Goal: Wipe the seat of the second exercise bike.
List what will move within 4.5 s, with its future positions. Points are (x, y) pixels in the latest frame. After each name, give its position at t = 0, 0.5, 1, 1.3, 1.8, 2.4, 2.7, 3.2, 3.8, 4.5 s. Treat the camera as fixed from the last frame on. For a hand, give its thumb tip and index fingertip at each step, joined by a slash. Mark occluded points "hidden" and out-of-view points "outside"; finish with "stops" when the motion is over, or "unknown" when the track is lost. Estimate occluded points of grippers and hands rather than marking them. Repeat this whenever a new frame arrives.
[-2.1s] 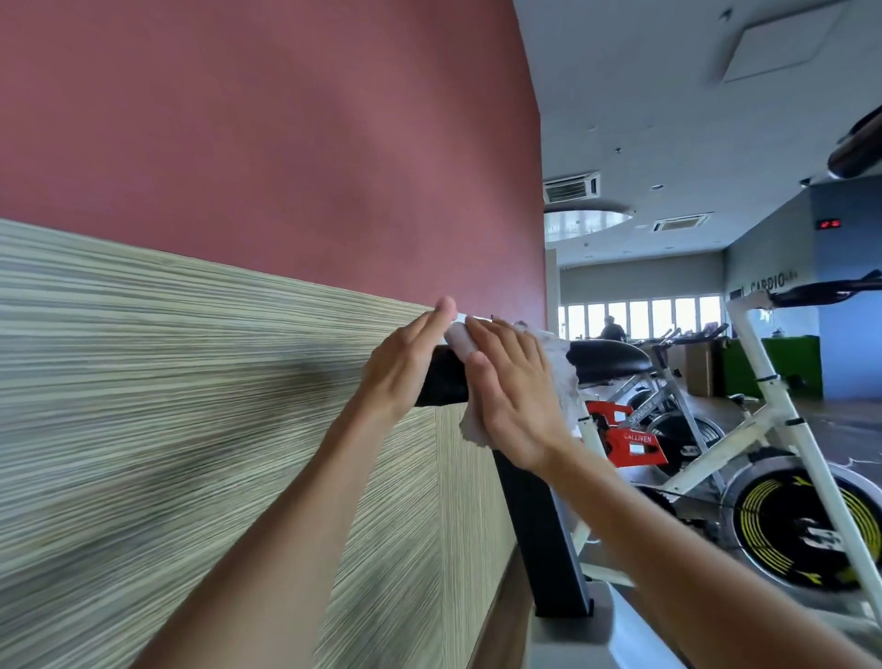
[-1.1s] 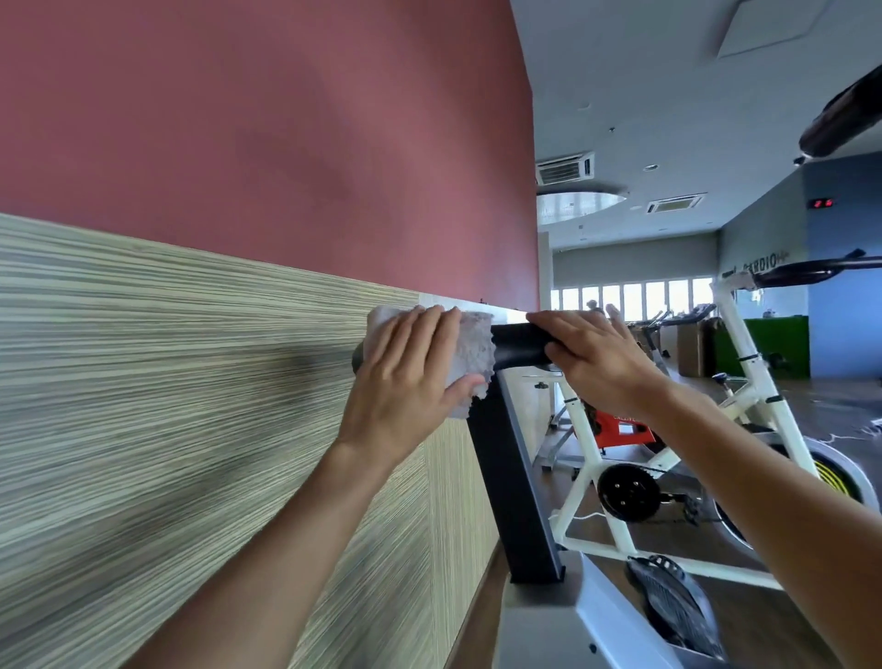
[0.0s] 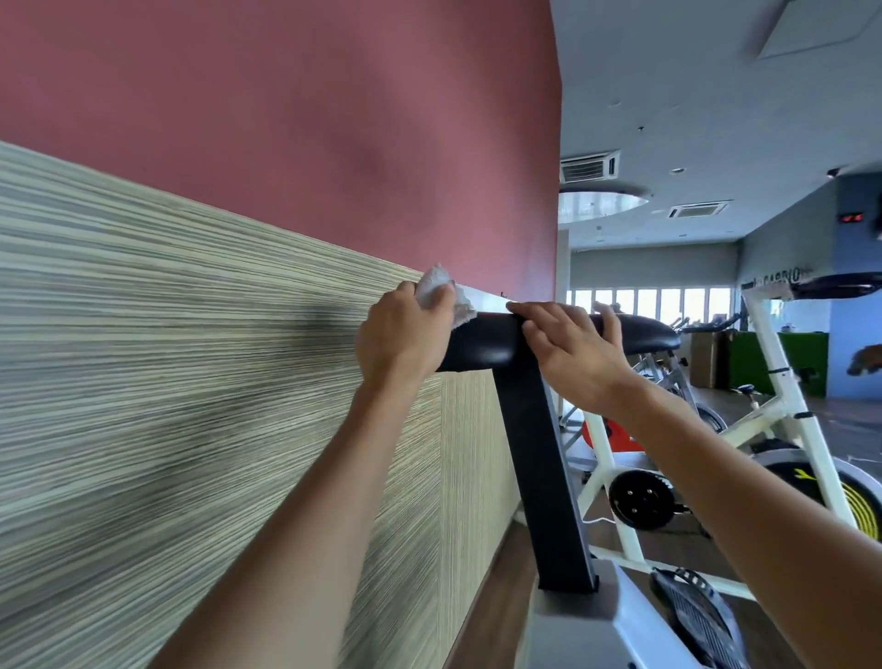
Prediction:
white cleaning cloth: (441, 295) (454, 305) (444, 320) (449, 347) (488, 330) (516, 328) (509, 308) (450, 307) (479, 318) (476, 324)
left hand: (440, 285)/(425, 311) (456, 295)/(439, 315) (467, 318)/(448, 309) (474, 355)/(445, 297) (505, 324)/(475, 301) (536, 356)/(502, 297) (577, 336)/(512, 302) (462, 295)/(442, 305) (490, 294)/(476, 322) (490, 302)/(452, 303)
right hand: (532, 318)/(509, 300) (531, 316)/(506, 300) (531, 317)/(505, 302) (530, 319)/(507, 305) (574, 329)/(558, 295) (598, 349)/(587, 297) (600, 350)/(587, 298) (524, 364)/(535, 302) (510, 382)/(512, 312) (527, 303)/(533, 307)

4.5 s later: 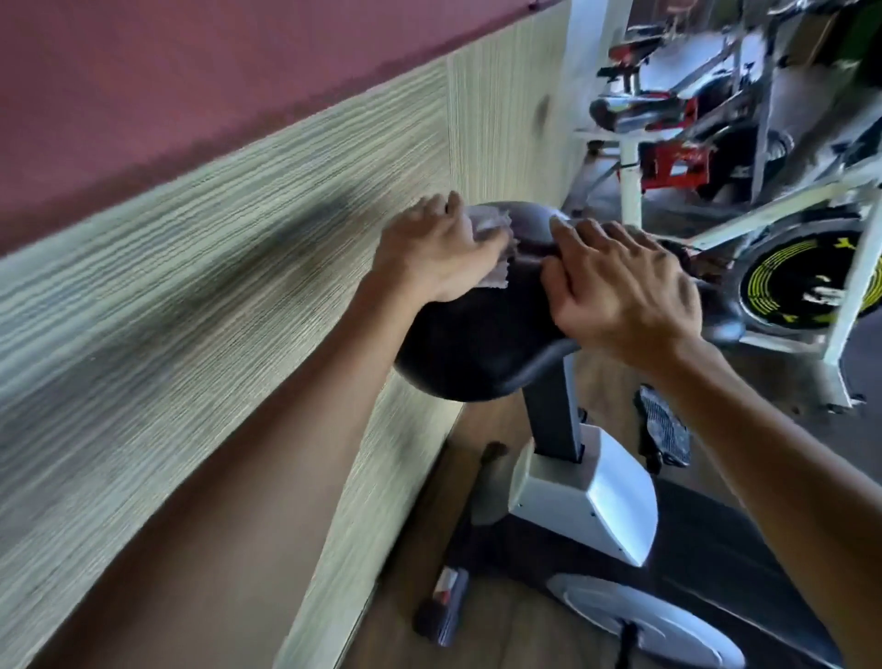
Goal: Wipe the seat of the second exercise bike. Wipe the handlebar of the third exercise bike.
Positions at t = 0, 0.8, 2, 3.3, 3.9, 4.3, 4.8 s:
white cleaning cloth: (485, 243) (490, 300) hidden hidden hidden hidden hidden
left hand: (503, 225)/(452, 194) (529, 364)/(519, 318) unknown
right hand: (553, 258)/(564, 222) (557, 320)/(550, 325) unknown

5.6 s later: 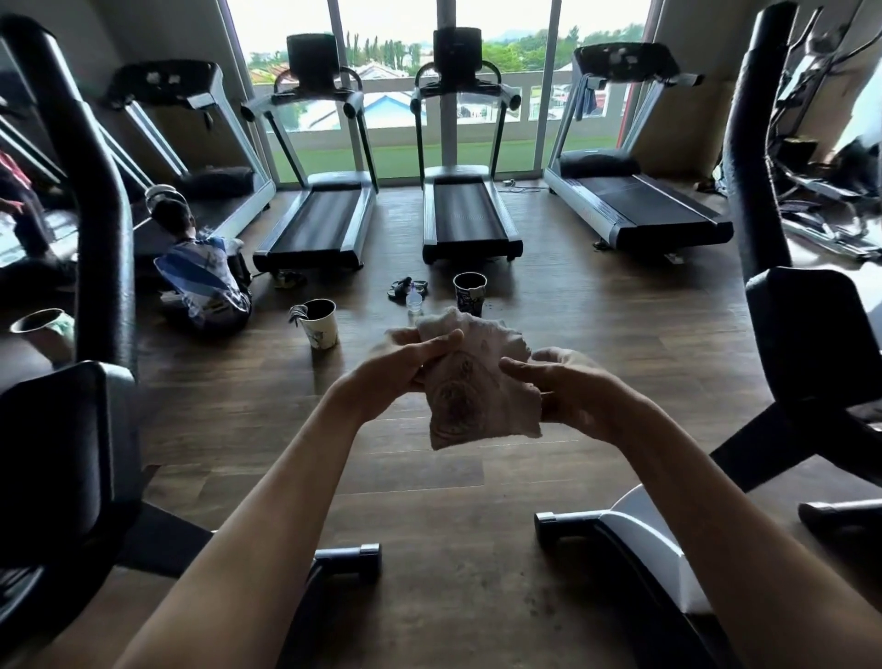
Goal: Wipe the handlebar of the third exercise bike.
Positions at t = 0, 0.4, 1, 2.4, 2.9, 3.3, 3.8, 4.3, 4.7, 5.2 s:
white cleaning cloth: (474, 382) (486, 361) (477, 344) (794, 50) (768, 59) (765, 65) (769, 54) (765, 59) (740, 115) (743, 126)
left hand: (462, 337)/(463, 348) (447, 360)/(437, 324) (451, 346)/(440, 319) (673, 70)/(686, 61) outside/(784, 22) outside/(795, 20) outside/(769, 33) outside/(789, 15) outside/(782, 24) outside/(797, 1)
right hand: (503, 372)/(516, 354) (510, 354)/(532, 292) (513, 330)/(516, 310) (735, 37)/(841, 22) (733, 58)/(801, 41) (741, 65)/(837, 22) (741, 60)/(833, 16) (735, 61)/(832, 14) (718, 101)/(818, 56) (711, 129)/(792, 82)

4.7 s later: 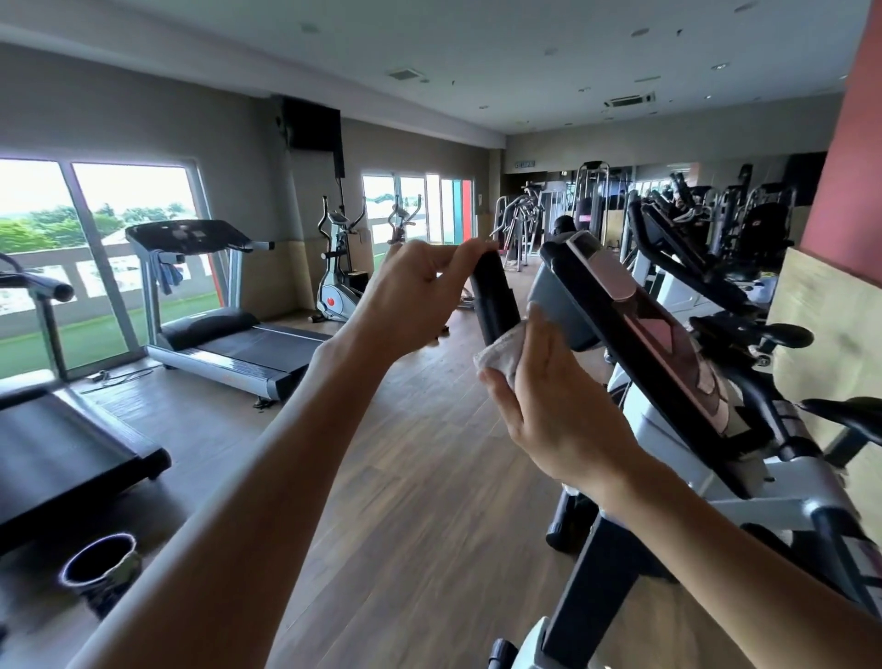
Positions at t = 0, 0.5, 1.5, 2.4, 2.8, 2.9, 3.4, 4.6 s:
white cleaning cloth: (504, 359) (513, 368) (517, 375) (498, 355) (483, 347) (486, 346) (488, 339) (499, 352)
left hand: (477, 234)/(499, 270) (473, 227)/(494, 247) (487, 250)/(494, 248) (482, 239)/(511, 264) (477, 238)/(510, 271) (478, 239)/(510, 272) (490, 238)/(513, 269) (482, 246)/(479, 253)
right hand: (482, 352)/(533, 292) (496, 386)/(519, 315) (494, 388)/(536, 313) (470, 353)/(536, 298) (464, 335)/(527, 300) (470, 331)/(531, 302) (490, 317)/(515, 295) (515, 331)/(471, 326)

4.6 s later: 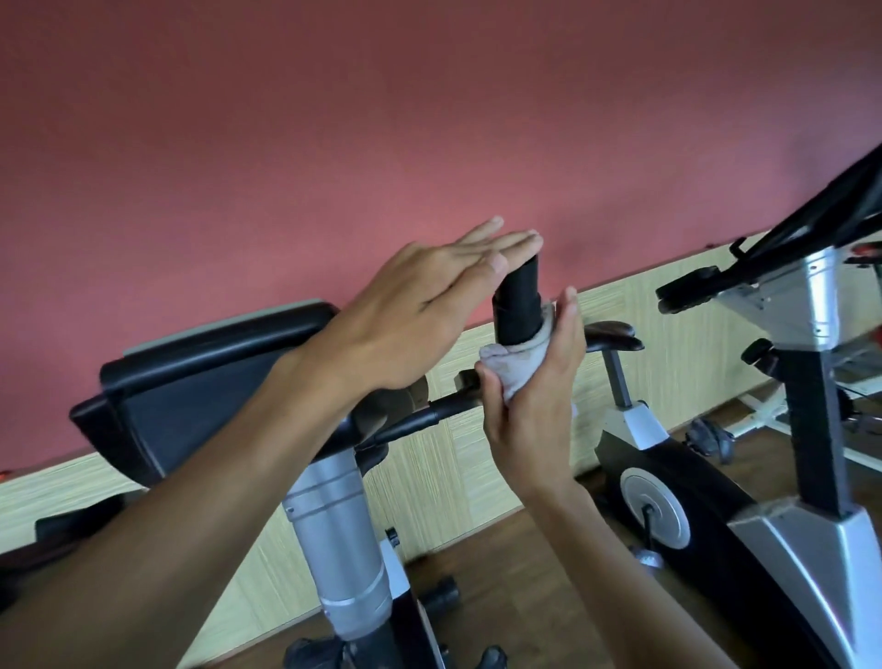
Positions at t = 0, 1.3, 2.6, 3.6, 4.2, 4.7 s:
white cleaning cloth: (518, 361) (514, 304) (520, 397) (521, 385) (511, 389) (502, 400)
left hand: (489, 259)/(529, 244) (492, 253)/(522, 238) (515, 364)/(502, 347) (490, 361)/(490, 347) (515, 400)/(514, 351) (528, 370)/(518, 330)
right hand: (490, 347)/(567, 296) (481, 299)/(560, 242) (495, 416)/(505, 337) (486, 391)/(533, 347) (481, 397)/(529, 359) (489, 386)/(521, 373)

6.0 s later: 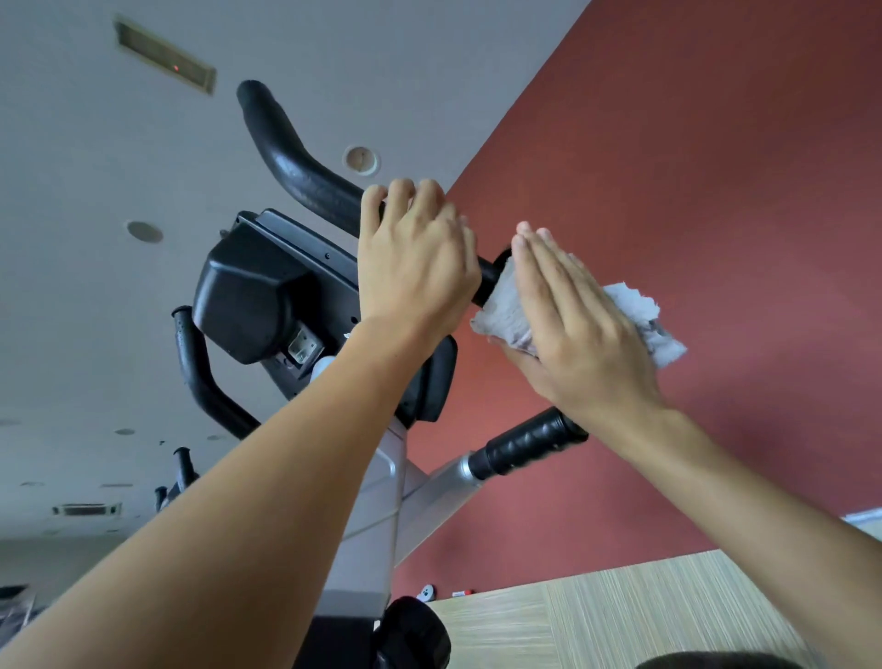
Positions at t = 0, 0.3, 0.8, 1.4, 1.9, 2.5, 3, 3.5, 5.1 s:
white cleaning cloth: (579, 317) (601, 372) (602, 372) (600, 391) (584, 418) (600, 418) (597, 326) (577, 322) (403, 195)
left hand: (448, 213)/(434, 239) (447, 214)/(436, 246) (489, 221)/(486, 242) (507, 249)/(512, 237) (529, 266)/(516, 237) (528, 264)/(522, 236) (396, 206)/(402, 206) (395, 211)/(392, 198) (308, 160)/(313, 163)
right hand: (513, 317)/(547, 242) (556, 356)/(619, 295) (560, 351)/(604, 285) (566, 372)/(634, 309) (565, 391)/(645, 355) (573, 384)/(646, 337) (510, 312)/(524, 235) (518, 320)/(530, 236) (357, 180)/(344, 212)

